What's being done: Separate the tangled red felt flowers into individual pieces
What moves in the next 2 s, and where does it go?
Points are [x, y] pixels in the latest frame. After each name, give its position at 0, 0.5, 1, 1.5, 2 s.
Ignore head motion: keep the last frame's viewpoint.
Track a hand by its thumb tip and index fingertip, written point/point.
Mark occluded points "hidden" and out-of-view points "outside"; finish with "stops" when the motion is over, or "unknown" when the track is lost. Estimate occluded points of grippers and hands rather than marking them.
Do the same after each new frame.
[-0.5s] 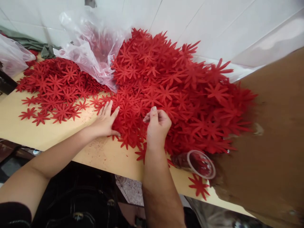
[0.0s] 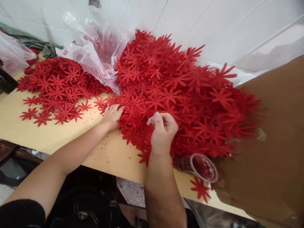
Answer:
left hand: [125, 121]/[124, 107] [125, 119]/[122, 101] [124, 120]/[121, 104] [128, 130]/[135, 121] [128, 120]/[129, 116]
right hand: [156, 112]/[153, 121] [161, 156]/[174, 147] [132, 146]/[152, 132] [121, 131]/[133, 113] [130, 121]/[131, 114]

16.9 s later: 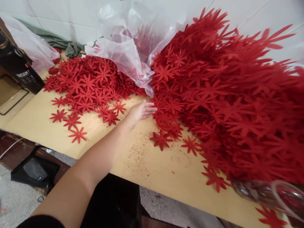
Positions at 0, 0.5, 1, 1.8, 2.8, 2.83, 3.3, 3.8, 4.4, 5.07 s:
small stack of red felt flowers: [111, 117] [111, 117] [111, 117] [148, 100] outside outside outside [288, 185] [291, 188] outside
left hand: [145, 100]/[156, 105] [145, 100]/[156, 105] [153, 106]/[160, 108] [148, 103]/[154, 104] [158, 96]/[163, 103] [158, 96]/[163, 103] [163, 98]/[165, 107] [165, 101]/[167, 108] stops

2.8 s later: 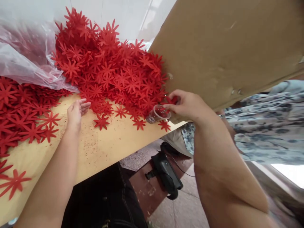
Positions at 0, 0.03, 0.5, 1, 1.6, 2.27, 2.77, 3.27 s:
small stack of red felt flowers: [171, 101] [169, 103] [161, 109] [157, 111] [158, 112] [163, 108] [160, 109] [167, 96]
left hand: [78, 98]/[86, 100] [78, 98]/[87, 100] [82, 98]/[90, 102] [85, 100]/[92, 103] [86, 100]/[92, 103] [86, 101]/[92, 103] [86, 101]/[93, 104] [84, 99]/[91, 101]
right hand: [163, 106]/[167, 102] [162, 107]/[166, 104] [158, 113]/[157, 112] [156, 114]/[156, 116] [160, 114]/[156, 117] [158, 110]/[161, 110] [158, 111]/[158, 108] [162, 100]/[166, 98]

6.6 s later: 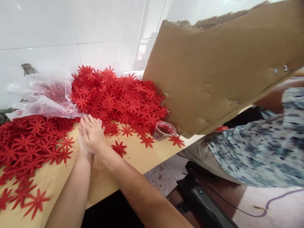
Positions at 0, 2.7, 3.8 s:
left hand: [81, 126]/[89, 115] [91, 125]/[101, 117] [82, 127]/[91, 120]
right hand: [81, 126]/[82, 118] [89, 127]/[87, 118] [94, 126]/[91, 117]

